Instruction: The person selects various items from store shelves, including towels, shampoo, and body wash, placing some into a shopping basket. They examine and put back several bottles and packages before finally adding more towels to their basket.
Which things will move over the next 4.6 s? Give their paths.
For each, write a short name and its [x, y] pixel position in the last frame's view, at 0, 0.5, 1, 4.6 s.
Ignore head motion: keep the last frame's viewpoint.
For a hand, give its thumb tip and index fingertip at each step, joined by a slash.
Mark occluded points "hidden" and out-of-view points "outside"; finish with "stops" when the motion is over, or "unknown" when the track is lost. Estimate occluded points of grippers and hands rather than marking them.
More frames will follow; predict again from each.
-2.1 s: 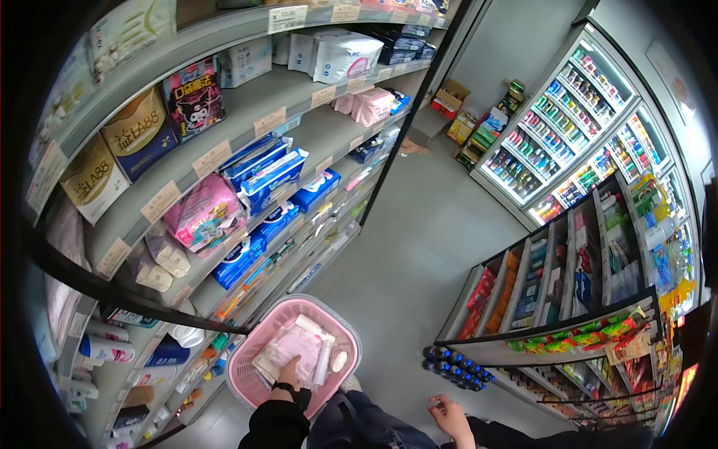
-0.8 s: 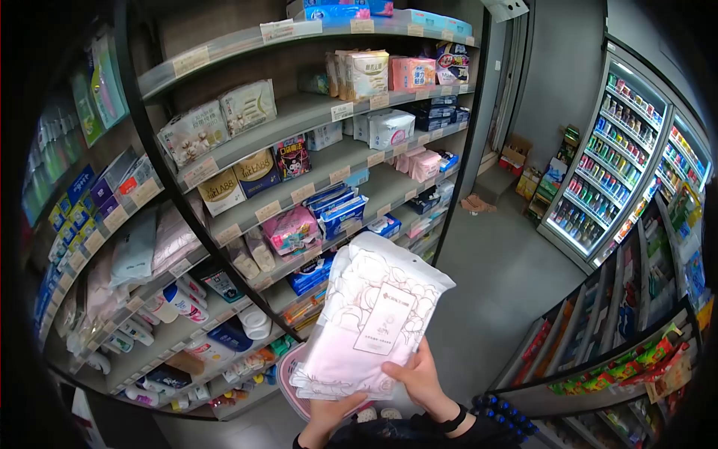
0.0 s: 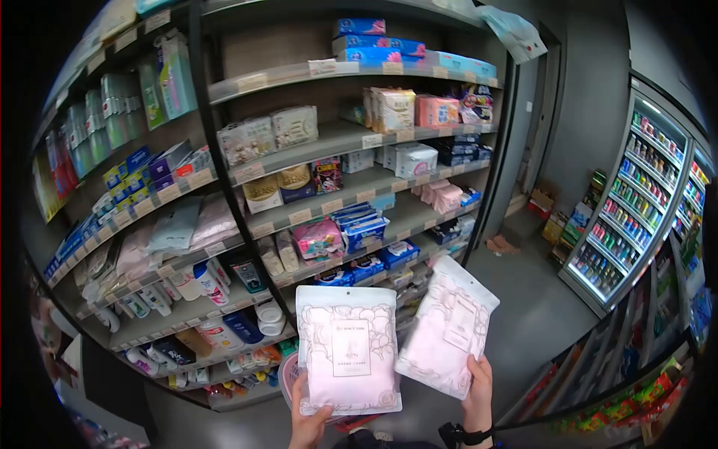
pink floral towel pack: [449, 328] [356, 363] [229, 387] [212, 208]
pink floral towel pack: [348, 349] [314, 367] [226, 390] [213, 225]
left hand: [336, 408]/[308, 372] [317, 430]/[299, 390] [217, 430]/[204, 406] [159, 400]/[159, 393]
right hand: [465, 358]/[463, 344] [377, 390]/[374, 371] [239, 409]/[246, 392] [205, 304]/[205, 300]

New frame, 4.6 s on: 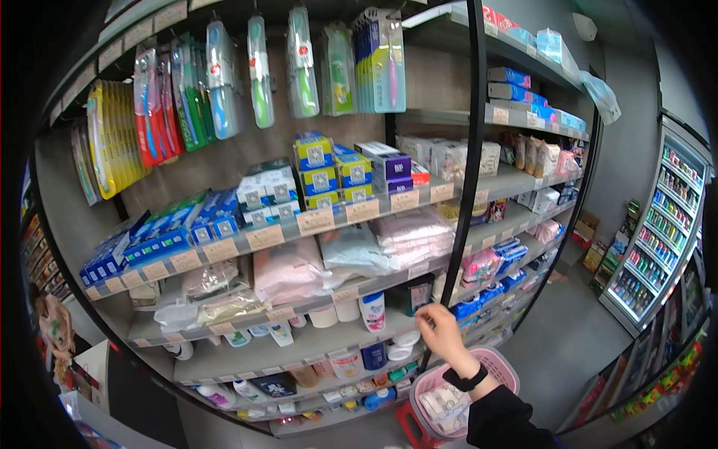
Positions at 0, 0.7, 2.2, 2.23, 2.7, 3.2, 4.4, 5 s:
cream towel pack with cat print: [442, 402] [442, 402] [442, 402] [442, 402] [443, 396] [443, 391] [441, 406] [470, 404]
gray towel pack with cat print: hidden hidden [438, 399] [438, 399] [430, 406] [442, 396] [504, 364] [493, 379]
left hand: outside/[314, 448] outside [436, 427]/[437, 427] [434, 428]/[436, 428] [408, 447]/[410, 447] [398, 445]/[399, 446] [453, 423]/[437, 413] [471, 423]/[458, 417]
right hand: [420, 330]/[420, 326] [445, 437]/[446, 434] [462, 394]/[458, 399] [458, 396]/[454, 401] [444, 405]/[440, 408] [444, 390]/[442, 393] [517, 360]/[507, 353] [497, 382]/[484, 376]

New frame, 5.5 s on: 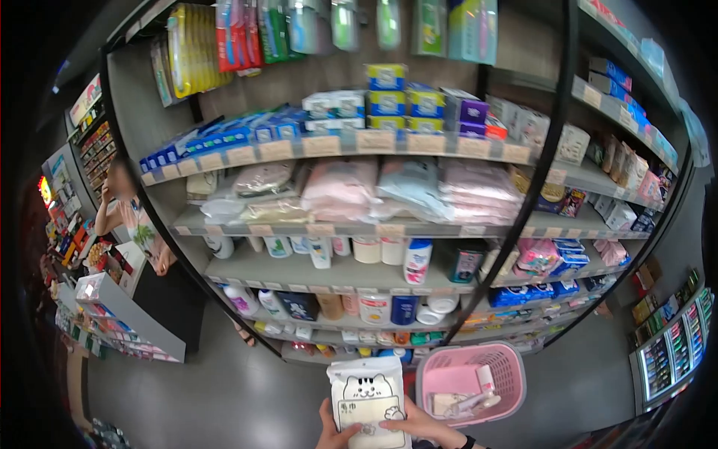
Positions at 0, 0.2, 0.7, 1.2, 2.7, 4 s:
cream towel pack with cat print: [369, 409] [313, 405] [248, 385] [249, 313] [197, 244] [174, 208]
gray towel pack with cat print: [376, 401] [302, 388] [236, 374] [243, 309] [184, 232] hidden
left hand: [357, 423]/[344, 407] [302, 420]/[303, 409] [238, 393]/[249, 390] [237, 320]/[239, 318] [176, 245]/[158, 229] [184, 249]/[174, 232]
right hand: [381, 424]/[386, 393] [331, 430]/[334, 400] [267, 410]/[270, 381] [263, 328]/[259, 303] [182, 254]/[203, 240] [171, 208]/[181, 184]

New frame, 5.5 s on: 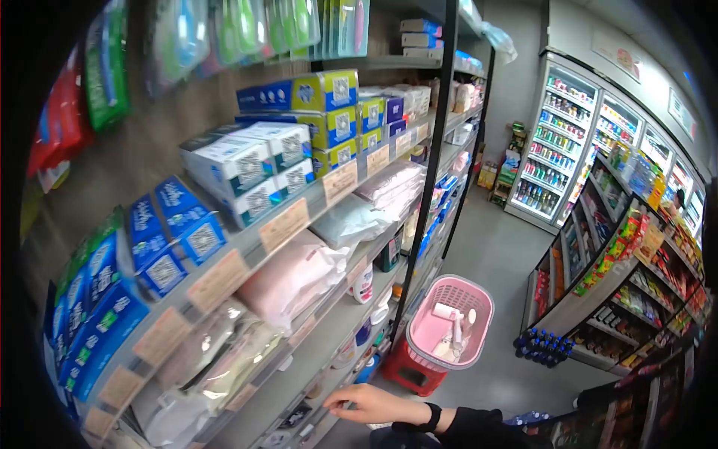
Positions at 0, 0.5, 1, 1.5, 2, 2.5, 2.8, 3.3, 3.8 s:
beige towel pack: [444, 350] [444, 350] [444, 350] [444, 350] [444, 350] [444, 350] [445, 349] [441, 348] [446, 326]

